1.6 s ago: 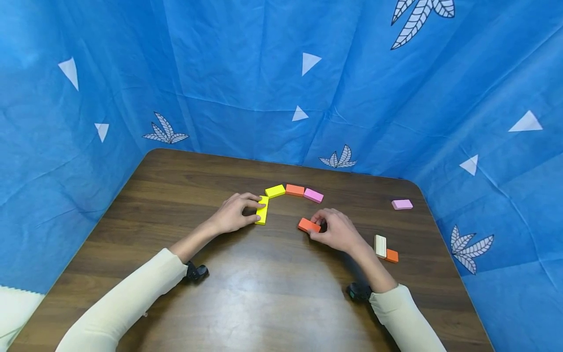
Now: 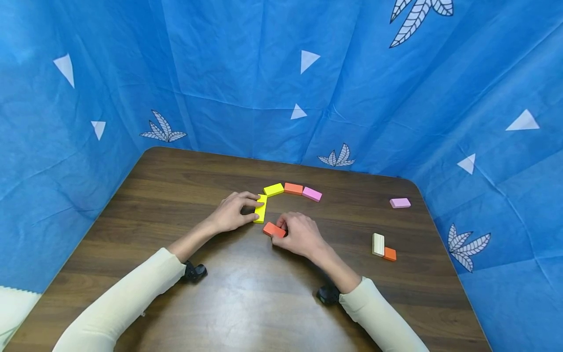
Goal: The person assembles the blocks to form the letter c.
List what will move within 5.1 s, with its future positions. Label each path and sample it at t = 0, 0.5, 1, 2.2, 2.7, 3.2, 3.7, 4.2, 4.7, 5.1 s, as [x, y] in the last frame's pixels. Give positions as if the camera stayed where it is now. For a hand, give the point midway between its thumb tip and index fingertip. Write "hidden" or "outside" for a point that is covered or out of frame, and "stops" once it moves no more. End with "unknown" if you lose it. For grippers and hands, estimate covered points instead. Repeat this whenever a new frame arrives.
right hand: [276, 235] [268, 235] [264, 234] [262, 233] [282, 231] [320, 234] [357, 236] [382, 241] [377, 247] [378, 246]

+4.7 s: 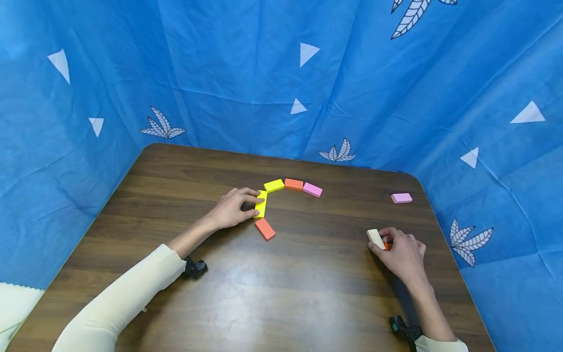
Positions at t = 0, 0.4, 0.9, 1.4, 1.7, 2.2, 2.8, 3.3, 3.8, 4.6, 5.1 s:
cream rectangular block: [376, 239] [376, 239] [371, 235] [357, 233] [350, 233] [338, 233] [323, 234] [312, 236] [300, 239] [287, 242] [285, 242]
right hand: [378, 243] [379, 242] [374, 237] [360, 235] [352, 236] [339, 236] [324, 238] [312, 239] [300, 243] [287, 246] [283, 247]

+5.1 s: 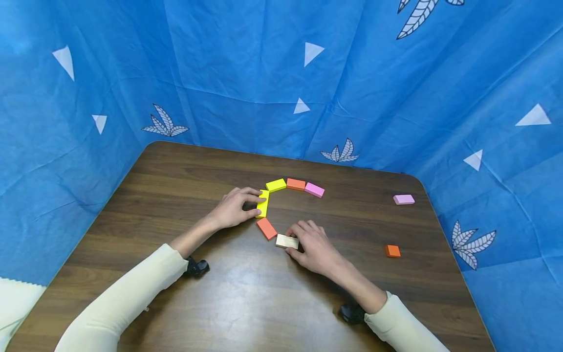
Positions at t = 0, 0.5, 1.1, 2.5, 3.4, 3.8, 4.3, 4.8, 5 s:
light pink rectangular block: [404, 199] [404, 199] [404, 199] [403, 199] [404, 200] [403, 202] [397, 202] [385, 202] [378, 203]
right hand: [285, 246] [288, 247] [311, 244] [411, 199] [410, 202] [411, 203] [403, 203] [390, 203] [383, 206]

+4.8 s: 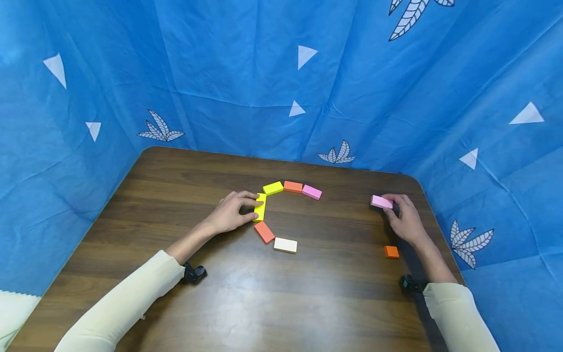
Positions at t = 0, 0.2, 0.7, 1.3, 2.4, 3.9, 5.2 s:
light pink rectangular block: [382, 202] [375, 204] [354, 215] [338, 228] [317, 245] [309, 244] [309, 244]
right hand: [387, 204] [380, 206] [357, 218] [341, 231] [319, 250] [310, 248] [376, 248]

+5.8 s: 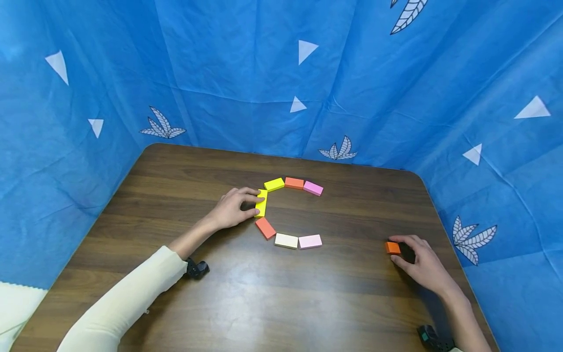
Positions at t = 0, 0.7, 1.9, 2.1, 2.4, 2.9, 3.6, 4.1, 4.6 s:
small orange square block: [392, 247] [387, 246] [352, 238] [347, 238] [339, 236] [331, 236] [327, 234] stops
right hand: [394, 251] [390, 250] [353, 242] [348, 240] [340, 239] [331, 238] [327, 237] stops

